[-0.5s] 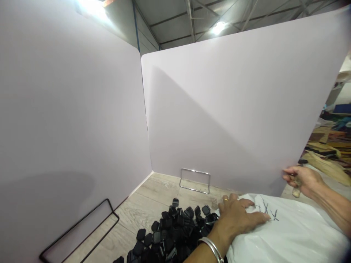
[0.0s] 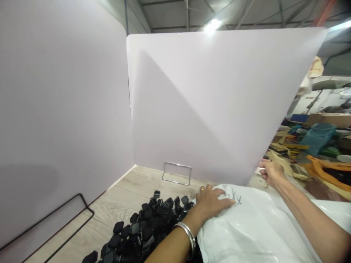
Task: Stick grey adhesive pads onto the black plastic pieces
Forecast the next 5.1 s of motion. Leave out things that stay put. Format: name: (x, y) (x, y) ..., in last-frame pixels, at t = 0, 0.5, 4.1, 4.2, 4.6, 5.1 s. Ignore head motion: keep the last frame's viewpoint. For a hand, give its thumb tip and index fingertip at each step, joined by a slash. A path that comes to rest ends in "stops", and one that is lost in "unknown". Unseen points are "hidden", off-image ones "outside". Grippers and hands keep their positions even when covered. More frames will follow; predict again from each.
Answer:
white plastic sack: (258, 228) outside hidden outside outside outside
white divider board: (208, 110) (203, 97) stops
small metal hand tool: (267, 179) outside hidden hidden hidden hidden
pile of black plastic pieces: (148, 230) (148, 230) outside outside outside outside
left hand: (235, 203)/(226, 194) (233, 198)/(220, 183) unknown
right hand: (256, 158)/(256, 159) (330, 190)/(311, 182) unknown

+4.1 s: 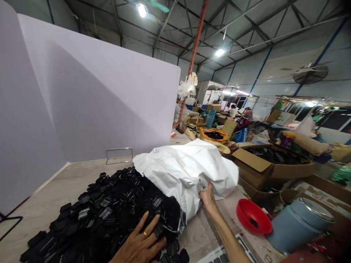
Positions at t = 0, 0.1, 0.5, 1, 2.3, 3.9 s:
white plastic sack: hidden (187, 172) (186, 166) (189, 170) (196, 172) (196, 172)
pile of black plastic pieces: (107, 216) (109, 218) (109, 219) (103, 226) (113, 236) (118, 229)
left hand: (154, 249)/(166, 240) (153, 250)/(167, 239) (150, 250)/(169, 237) (152, 257)/(157, 237) outside outside

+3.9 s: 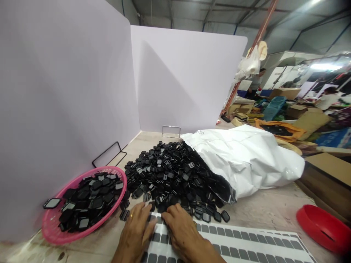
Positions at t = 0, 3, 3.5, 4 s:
sheet with three rows of grey pads: (222, 247) (221, 262) (222, 259) (212, 252)
left hand: (153, 219)/(153, 205) outside (143, 262)/(138, 233) (161, 248)/(161, 227)

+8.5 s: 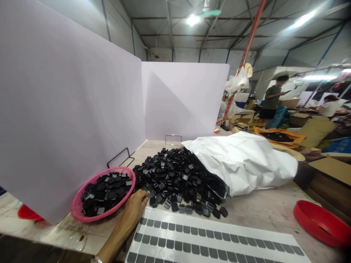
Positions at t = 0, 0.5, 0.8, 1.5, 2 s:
sheet with three rows of grey pads: (211, 245) (208, 243) (199, 241) (193, 244) (188, 240)
left hand: (145, 198)/(148, 201) (185, 251)/(182, 226) (169, 237)/(172, 219) (168, 238)/(168, 220) (180, 208)/(177, 208)

